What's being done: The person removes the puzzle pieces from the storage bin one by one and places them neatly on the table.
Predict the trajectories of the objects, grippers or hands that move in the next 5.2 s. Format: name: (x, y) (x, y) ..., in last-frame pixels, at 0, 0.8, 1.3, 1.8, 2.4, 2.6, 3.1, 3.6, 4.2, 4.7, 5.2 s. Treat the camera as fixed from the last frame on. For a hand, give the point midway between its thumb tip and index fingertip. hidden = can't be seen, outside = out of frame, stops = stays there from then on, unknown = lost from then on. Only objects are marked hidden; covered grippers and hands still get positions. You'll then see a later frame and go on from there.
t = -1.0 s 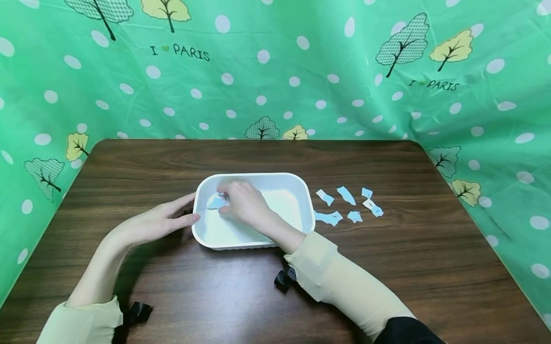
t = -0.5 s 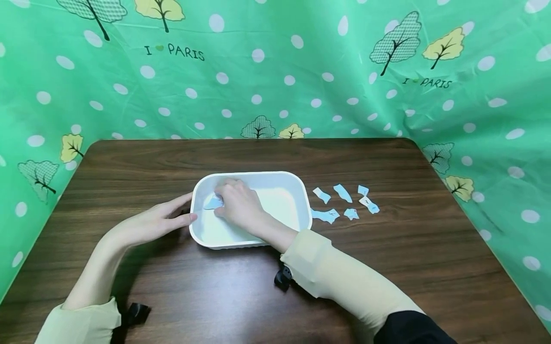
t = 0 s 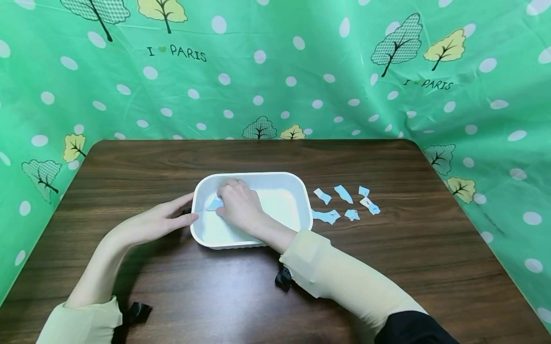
light blue paper puzzle piece: (214, 204) (214, 206) (215, 207) (214, 205) (215, 203) (219, 201) (234, 189) (248, 185) (272, 177) (306, 177) (336, 184)
right hand: (226, 205) (225, 205) (225, 205) (223, 205) (223, 202) (227, 199) (242, 189) (257, 183) (281, 175) (316, 176) (348, 182)

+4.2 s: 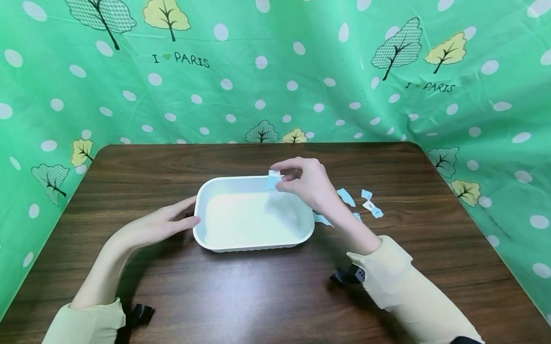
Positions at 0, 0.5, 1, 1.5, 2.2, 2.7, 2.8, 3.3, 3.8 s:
light blue paper puzzle piece: (273, 180) (306, 180) (337, 186) (345, 199) (345, 230) (347, 235) stops
right hand: (282, 178) (317, 179) (349, 185) (357, 199) (354, 227) (355, 232) (355, 232) (355, 230) (355, 217)

